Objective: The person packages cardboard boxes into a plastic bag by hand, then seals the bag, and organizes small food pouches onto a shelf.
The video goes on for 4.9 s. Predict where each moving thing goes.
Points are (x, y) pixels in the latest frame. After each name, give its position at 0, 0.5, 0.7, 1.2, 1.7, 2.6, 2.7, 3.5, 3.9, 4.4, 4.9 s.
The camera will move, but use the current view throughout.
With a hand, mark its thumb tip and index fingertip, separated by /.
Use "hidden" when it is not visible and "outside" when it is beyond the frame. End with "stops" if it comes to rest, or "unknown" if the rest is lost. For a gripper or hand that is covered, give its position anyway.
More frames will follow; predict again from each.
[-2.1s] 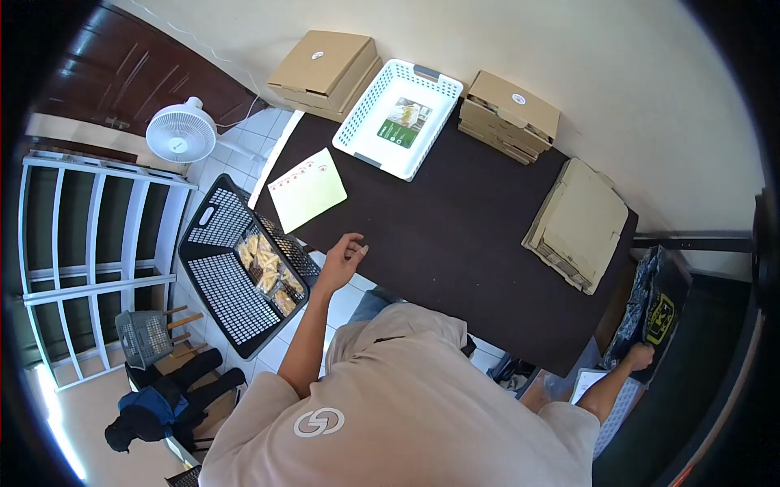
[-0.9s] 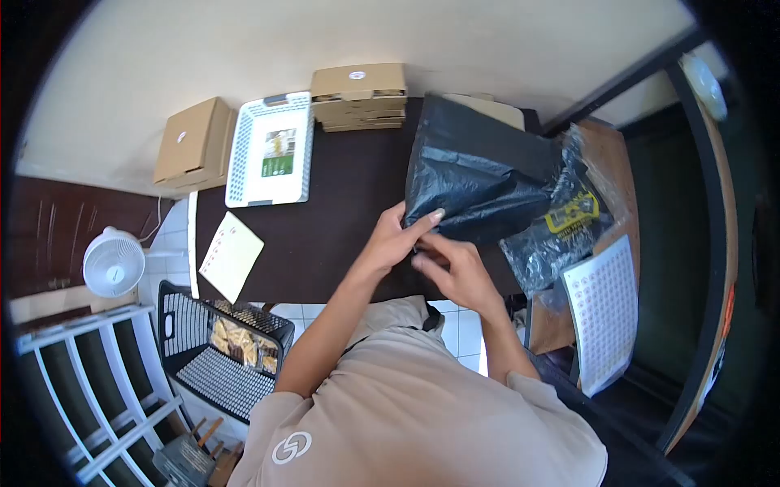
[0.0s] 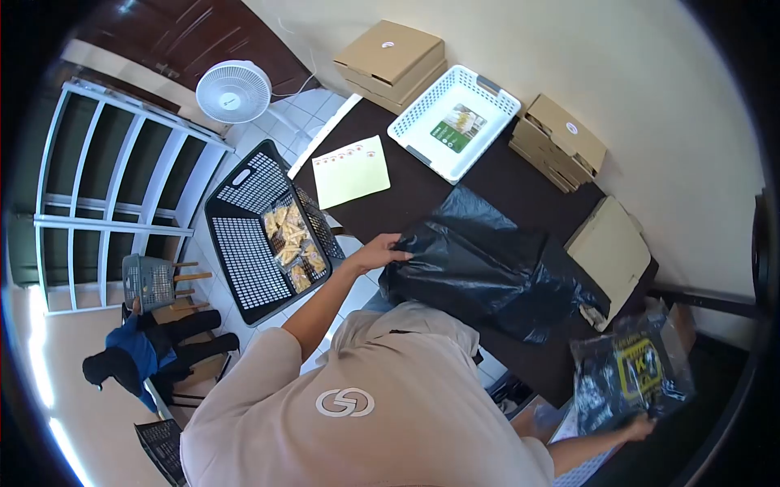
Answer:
black plastic bag: (487, 270) (469, 273) (434, 238) (403, 216) (405, 230) (373, 243) (349, 229) (372, 222) (385, 251) (377, 264) (385, 277)
left hand: (410, 254)/(416, 243) (423, 267)/(437, 246) (369, 234)/(381, 204) (326, 226)/(324, 209) (326, 248)/(325, 242) (314, 228)/(314, 225) (260, 228)/(265, 222) (277, 268)/(265, 243) (294, 320)/(295, 314) (260, 270)/(274, 269) (267, 285)/(263, 270)
right hand: (649, 412)/(655, 415) (664, 376)/(666, 390) (649, 380)/(649, 386) (590, 287)/(586, 280) (485, 255)/(489, 253) (417, 239)/(417, 238) (467, 232)/(463, 227) (499, 234)/(476, 205) (536, 227)/(536, 213) (554, 242)/(544, 221) (562, 243)/(545, 232)

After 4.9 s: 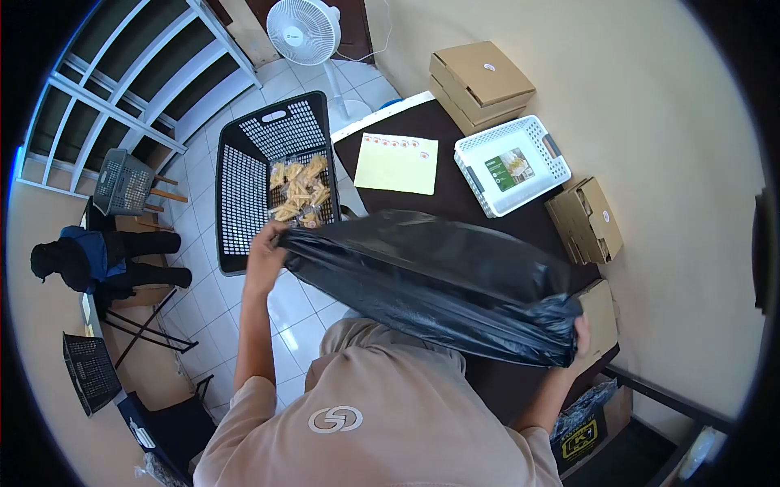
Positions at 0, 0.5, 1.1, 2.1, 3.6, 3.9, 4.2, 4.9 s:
black plastic bag: (433, 286) (416, 285) (400, 285) (441, 284) (480, 301) (467, 295) (465, 292) (466, 288)
left hand: (287, 245)/(289, 228) (301, 228)/(291, 226) (297, 239)/(307, 226) (317, 219)/(320, 215) (417, 292)/(447, 249) (416, 290)/(445, 247) (420, 289)/(439, 246) (429, 279)/(441, 242)
right hand: (581, 309)/(569, 294) (504, 347)/(531, 292) (485, 335)/(493, 321) (568, 307)/(566, 296) (510, 331)/(522, 316) (569, 402)/(570, 406) (548, 448)/(554, 456) (576, 463)/(574, 462)

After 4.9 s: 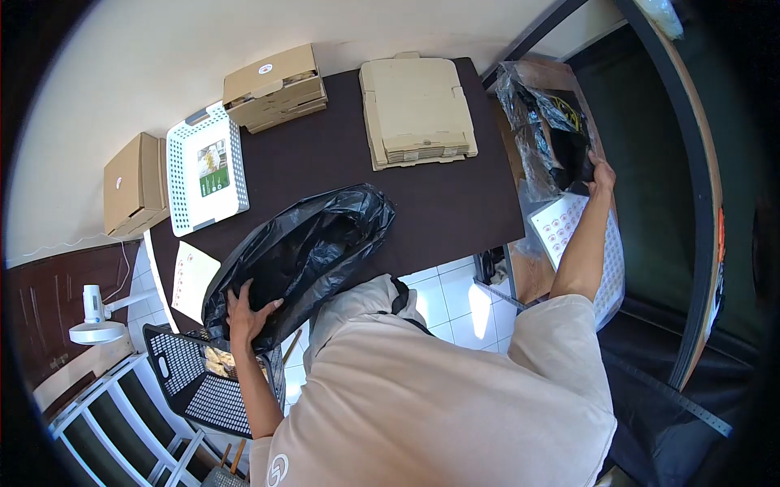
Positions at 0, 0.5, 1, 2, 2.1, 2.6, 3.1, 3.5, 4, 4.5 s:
black plastic bag: (301, 259) (298, 262) (300, 262) (303, 275) (300, 276) (297, 262) (288, 253) (293, 245) (302, 246) (286, 255)
left hand: (278, 305)/(249, 281) (276, 301)/(248, 279) (277, 304)/(250, 282) (289, 302)/(269, 284) (284, 293)/(266, 279) (294, 316)/(261, 284) (273, 316)/(251, 282) (291, 297)/(257, 267) (306, 301)/(267, 262) (267, 317)/(262, 290)
right hand: (590, 152)/(589, 153) (593, 156)/(590, 157) (568, 175)/(562, 182) (430, 165)/(425, 171) (313, 253)/(315, 260) (313, 245)/(301, 222) (304, 249)/(275, 209) (326, 246)/(281, 212) (334, 257)/(289, 223) (312, 248)/(293, 217)

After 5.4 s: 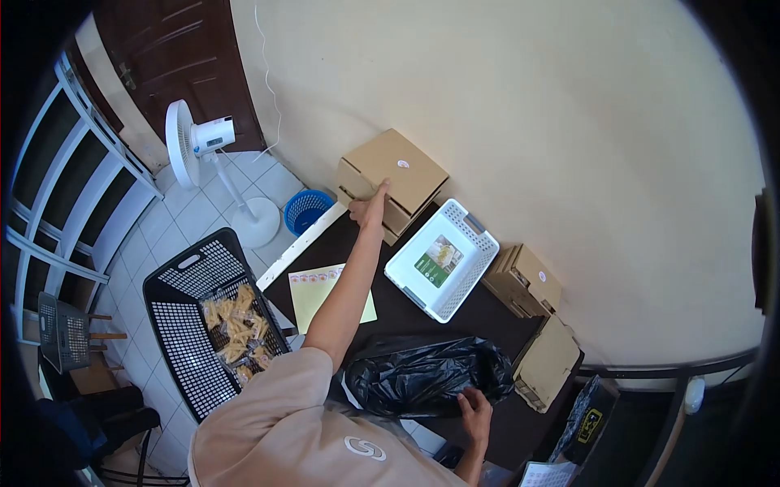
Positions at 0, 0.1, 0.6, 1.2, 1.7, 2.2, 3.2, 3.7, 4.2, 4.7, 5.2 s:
black plastic bag: (427, 375) (427, 375) (420, 382) (420, 382) (389, 380) (383, 368) (391, 374) (388, 362) stops
cardboard box with round sticker: (395, 170) (395, 171) (395, 225) (510, 333) (459, 390) (448, 366) stops
left hand: (389, 183)/(358, 202) (391, 182)/(356, 201) (377, 271)/(356, 257) (443, 411)/(438, 388) (375, 378)/(367, 357) (393, 391)/(365, 372) (382, 350)/(374, 337) (447, 386)/(451, 365) (442, 389)/(445, 365) (440, 388)/(443, 361) (439, 390)/(432, 359)
right hand: (461, 396)/(466, 390) (463, 396)/(467, 390) (485, 367)/(494, 346) (532, 372)/(525, 355) (499, 384)/(483, 382) (484, 373)/(471, 362) (467, 382)/(472, 370) (461, 382)/(465, 367) (445, 375)/(452, 354) (438, 376)/(451, 351) (472, 375)/(496, 360)

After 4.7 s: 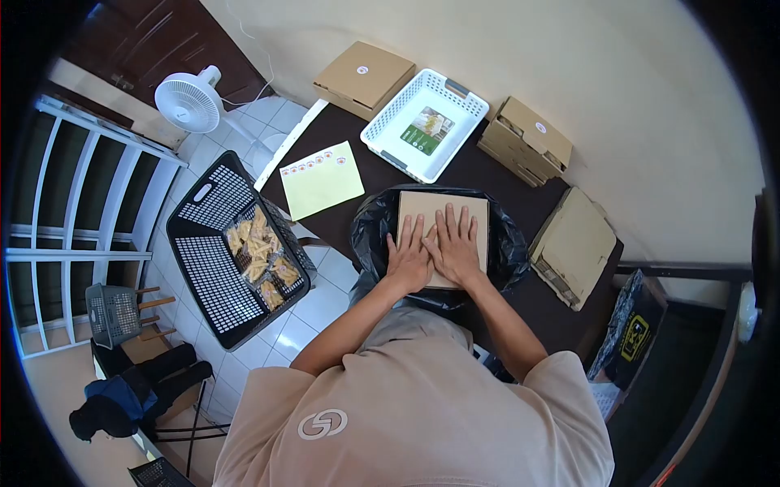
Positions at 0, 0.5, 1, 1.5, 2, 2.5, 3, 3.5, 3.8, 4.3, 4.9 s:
cardboard box with round sticker: (442, 237) (442, 240) (442, 243) (443, 242) (441, 241) (451, 245) (448, 241) (460, 242) (457, 249) stops
left hand: (434, 258)/(433, 226) (432, 259)/(416, 221) (429, 271)/(396, 232) (429, 272)/(393, 230) (406, 257)/(393, 229) (420, 260)/(396, 224) (412, 254)/(392, 214) (425, 266)/(402, 220) (424, 274)/(404, 228) (426, 272)/(405, 235) (376, 166)/(378, 170)
right hand: (427, 242)/(441, 213) (471, 242)/(499, 226) (464, 253)/(482, 240) (467, 250)/(489, 246) (465, 248)/(484, 251) (475, 255)/(485, 253) (478, 255)/(483, 249) (491, 254)/(494, 252) (488, 256)/(495, 253) (482, 252)/(488, 249) (480, 252)/(490, 250)

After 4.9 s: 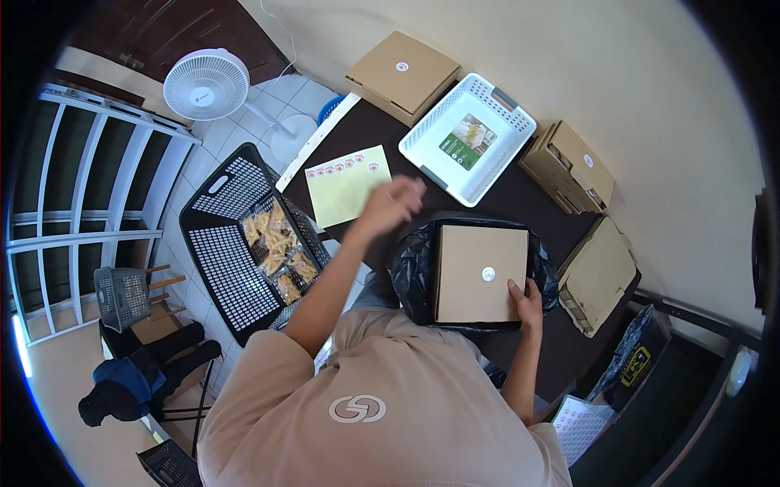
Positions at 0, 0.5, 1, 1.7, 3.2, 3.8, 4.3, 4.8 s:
cardboard box with round sticker: (483, 274) (483, 276) (483, 277) (486, 288) (486, 279) (487, 280) (456, 256) hidden
cardboard box with round sticker: (402, 74) (402, 72) (402, 69) (448, 144) (576, 270) (587, 295) (501, 289) (488, 284)
left hand: (419, 191)/(420, 194) (378, 77)/(365, 98) (384, 74)/(368, 87) (406, 183)/(399, 167) (486, 302)/(494, 283) (484, 301)/(492, 283) (463, 261)/(455, 241) (469, 277)/(464, 252)
right hand: (511, 282)/(519, 277) (510, 281)/(517, 278) (511, 281)/(517, 276) (527, 239)/(529, 230) (601, 306)/(597, 302) (605, 330)/(601, 318) (535, 298)/(544, 293) (504, 284)/(546, 261)

